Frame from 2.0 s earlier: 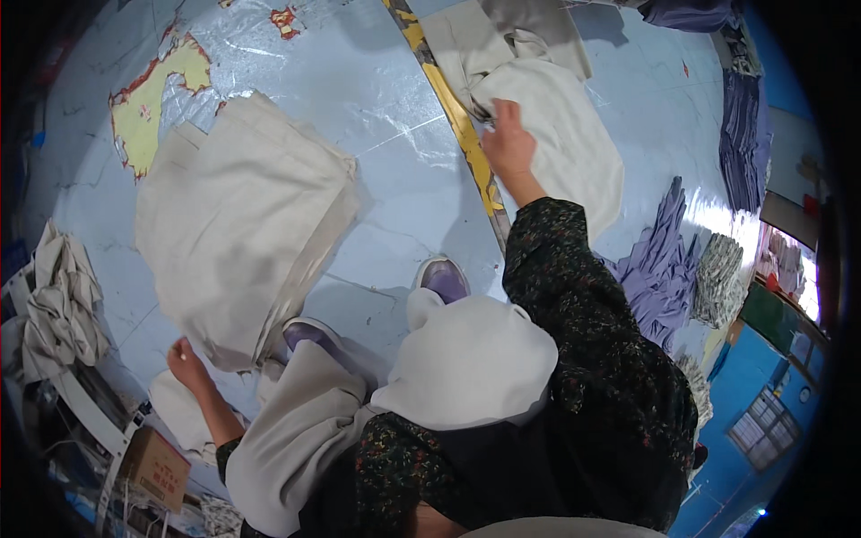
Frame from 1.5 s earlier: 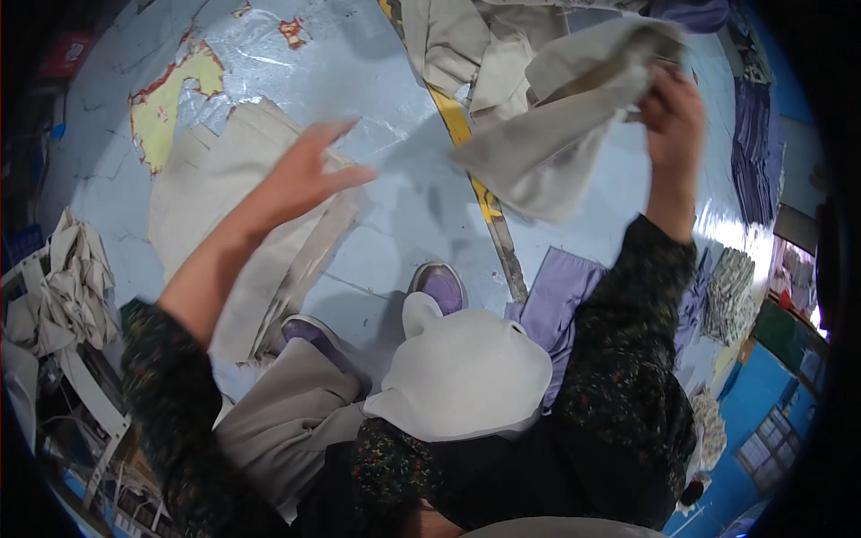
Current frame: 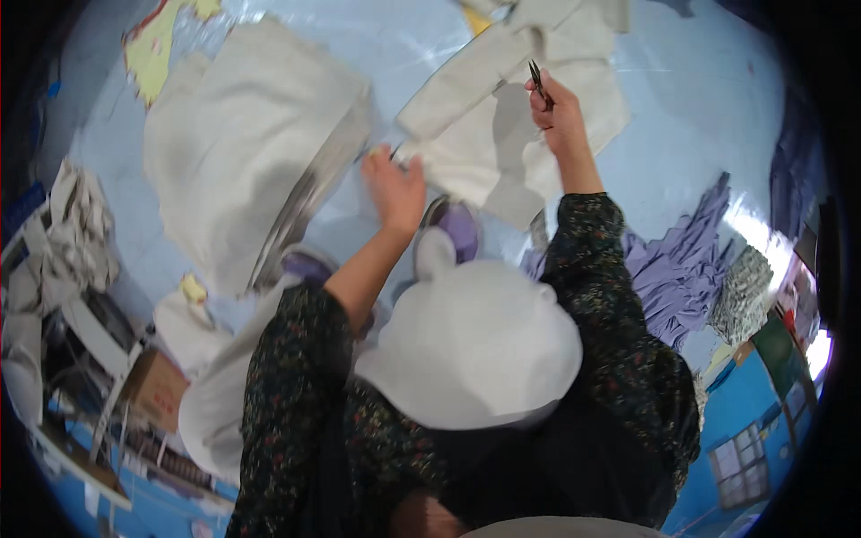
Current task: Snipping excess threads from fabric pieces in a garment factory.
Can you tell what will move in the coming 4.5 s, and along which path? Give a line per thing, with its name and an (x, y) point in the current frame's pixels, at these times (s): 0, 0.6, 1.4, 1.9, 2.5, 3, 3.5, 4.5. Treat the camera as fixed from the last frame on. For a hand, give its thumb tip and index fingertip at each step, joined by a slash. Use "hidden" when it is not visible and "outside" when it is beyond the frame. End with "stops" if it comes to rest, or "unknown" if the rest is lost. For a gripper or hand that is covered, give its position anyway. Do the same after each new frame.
black thread snips: (538, 83) (437, 153) (630, 110) hidden hidden (364, 34) outside (364, 95)
beige fabric piece: (498, 128) (516, 119) (504, 118) (490, 10) (59, 184) (208, 174) (166, 197) (242, 162)
left hand: (410, 164)/(403, 161) (425, 174)/(414, 174) (476, 220)/(488, 211) (555, 129)/(496, 59) unknown
right hand: (532, 73)/(521, 89) (436, 140)/(439, 164) (616, 110)/(623, 119) outside unknown

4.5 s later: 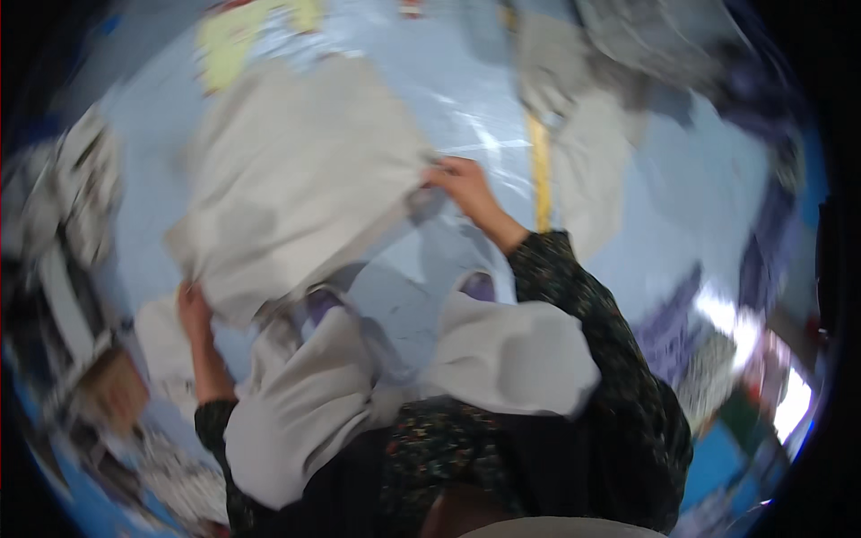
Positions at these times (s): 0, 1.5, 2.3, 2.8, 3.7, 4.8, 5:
black thread snips: (435, 161) (573, 197) (476, 206) (566, 158) (669, 111) (557, 120) (524, 165)
beige fabric piece: (299, 186) (318, 174) (318, 174) (318, 174) (318, 174) hidden hidden
beige fabric piece: (592, 168) (520, 193) (525, 203) (518, 200) (565, 166) (327, 160) (327, 160)
beige fabric piece: (565, 67) (565, 67) (565, 67) (565, 67) (565, 67) (588, 89) (584, 99)
left hand: (195, 289)/(193, 284) (472, 248)/(474, 246) (462, 214)/(460, 208) (448, 228)/(444, 223) (453, 128)/(440, 121) (182, 234)/(178, 232) (271, 166)/(276, 160)
right hand: (427, 170)/(433, 177) (579, 196)/(562, 204) (478, 195)/(476, 216) (572, 153)/(561, 168) (659, 110)/(648, 101) (540, 123)/(557, 117) (529, 161)/(534, 164)

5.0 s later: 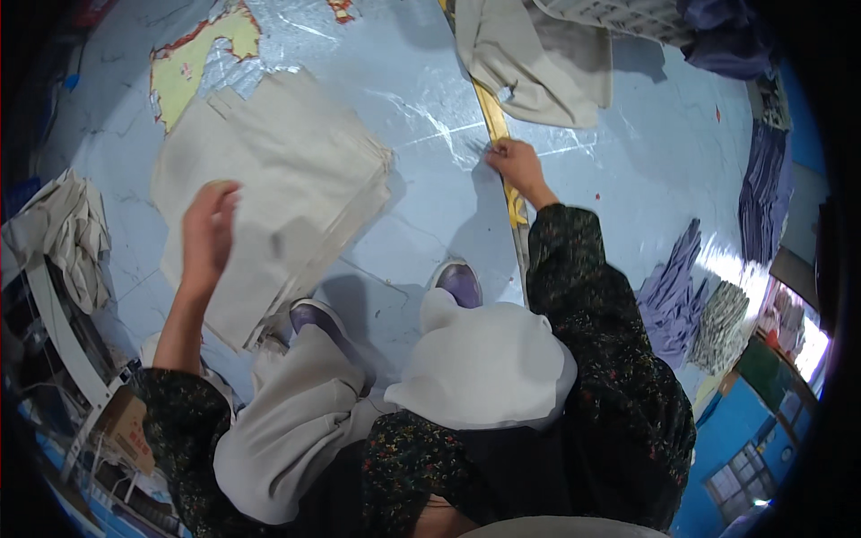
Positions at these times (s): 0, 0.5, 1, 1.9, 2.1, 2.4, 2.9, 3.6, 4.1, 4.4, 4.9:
black thread snips: (491, 148) (494, 108) (494, 116) (668, 105) (724, 112) (607, 112) (450, 141) (582, 114) (622, 17) (525, 26) (395, 68)
beige fabric piece: (535, 61) (535, 61) (535, 61) (501, 38) (561, 41) (492, 139) (503, 126) (466, 169) (466, 60) outside (262, 192)
left hand: (230, 197)/(234, 190) (427, 135)/(425, 136) (413, 154)/(416, 156) (487, 87)/(450, 39) (458, 75)/(452, 45) (440, 205)/(447, 187) (401, 145)/(406, 134) (411, 204)/(407, 202) (275, 22)/(268, 14) (44, 261)/(29, 244) (222, 302)/(203, 309)
right hand: (494, 143)/(502, 145) (501, 105)/(485, 114) (501, 110)/(490, 117) outside/(621, 15) (701, 104)/(698, 123) (582, 164)/(572, 167) (453, 149)/(464, 142) (562, 114)/(577, 115) (580, 18)/(584, 23) outside (365, 86)/(376, 81)

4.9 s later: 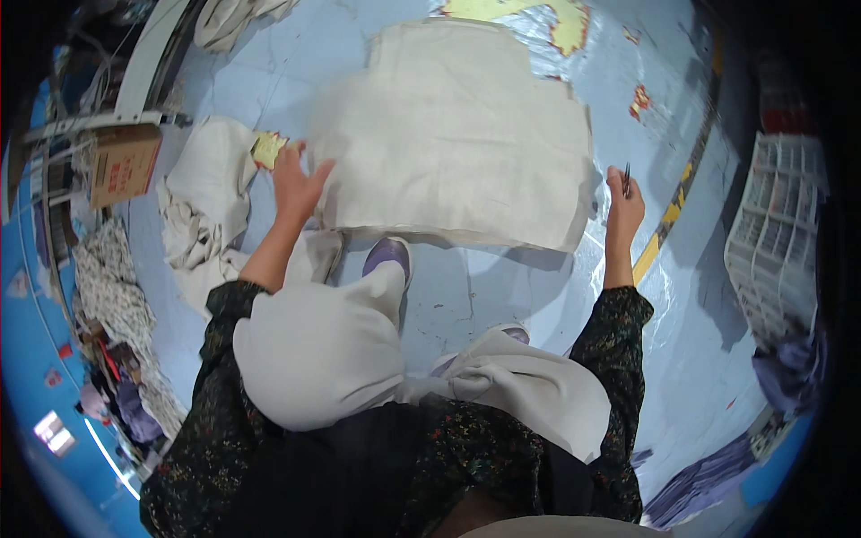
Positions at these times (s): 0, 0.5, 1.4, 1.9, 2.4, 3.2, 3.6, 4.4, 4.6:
black thread snips: (626, 182) hidden hidden hidden hidden hidden (54, 227) (96, 426) (110, 458)
stack of beige fabric pieces: (455, 141) (438, 141) (85, 440) (34, 393) (41, 320) (75, 102) (90, 100) hidden hidden
beige fabric piece: (455, 137) (438, 139) (88, 439) (35, 393) (41, 320) (75, 102) (90, 100) hidden hidden
left hand: (331, 171)/(305, 156) (353, 155)/(342, 169) (105, 518)/(107, 511) unknown
right hand: (601, 169)/(604, 171) (531, 190)/(532, 187) unknown

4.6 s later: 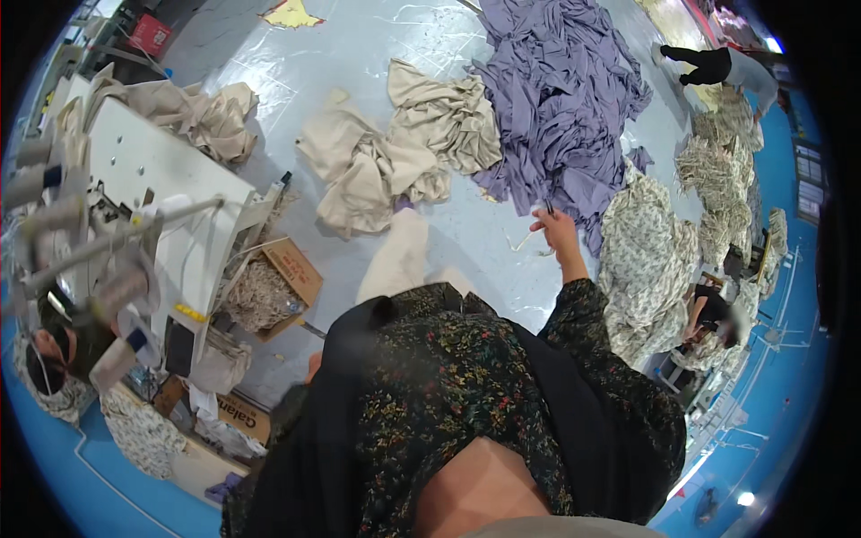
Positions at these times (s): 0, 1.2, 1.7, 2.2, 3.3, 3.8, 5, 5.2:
black thread snips: (550, 210) outside outside hidden (342, 15) hidden hidden outside
beige fabric piece: hidden hidden (349, 75) (375, 100) (338, 52) (333, 43) outside (400, 10)
left hand: (318, 324)/(325, 325) (401, 85)/(404, 91) (381, 28)/(363, 42) (426, 98)/(414, 109) (371, 40)/(370, 46) (350, 12)/(350, 14) outside (398, 2)/(399, 7)
right hand: (541, 216)/(537, 217) outside outside outside (343, 13)/(342, 12) (342, 1)/outside outside outside

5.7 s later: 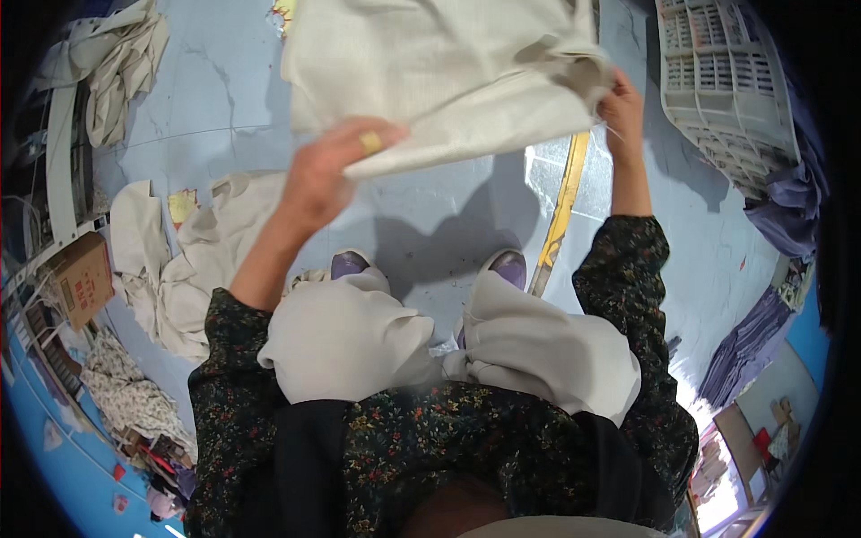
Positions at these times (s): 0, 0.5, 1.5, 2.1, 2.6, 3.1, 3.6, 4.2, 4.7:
black thread snips: (531, 104) (517, 127) hidden (571, 89) (576, 100) (604, 75) (430, 24) (321, 200) (288, 190)
beige fabric piece: (444, 81) (424, 108) (282, 1) (427, 86) (425, 93) stops
beige fabric piece: (231, 226) (231, 226) (231, 226) (231, 226) (231, 226) (231, 226) (265, 216) (258, 252) (247, 256)
left hand: (366, 153)/(395, 129) (419, 181)/(419, 177) (228, 16)/(229, 6) (343, 152)/(353, 132) (353, 179)/(380, 144) (284, 220)/(277, 201) (207, 207)/(205, 208) (290, 215)/(281, 213) (287, 223)/(276, 222)
right hand: (599, 84)/(599, 72) (519, 113)/(513, 134) outside (567, 89)/(568, 78) (567, 89)/(567, 95) (589, 73)/(594, 73) (414, 42)/(415, 42) (314, 183)/(321, 211) (286, 183)/(293, 201)

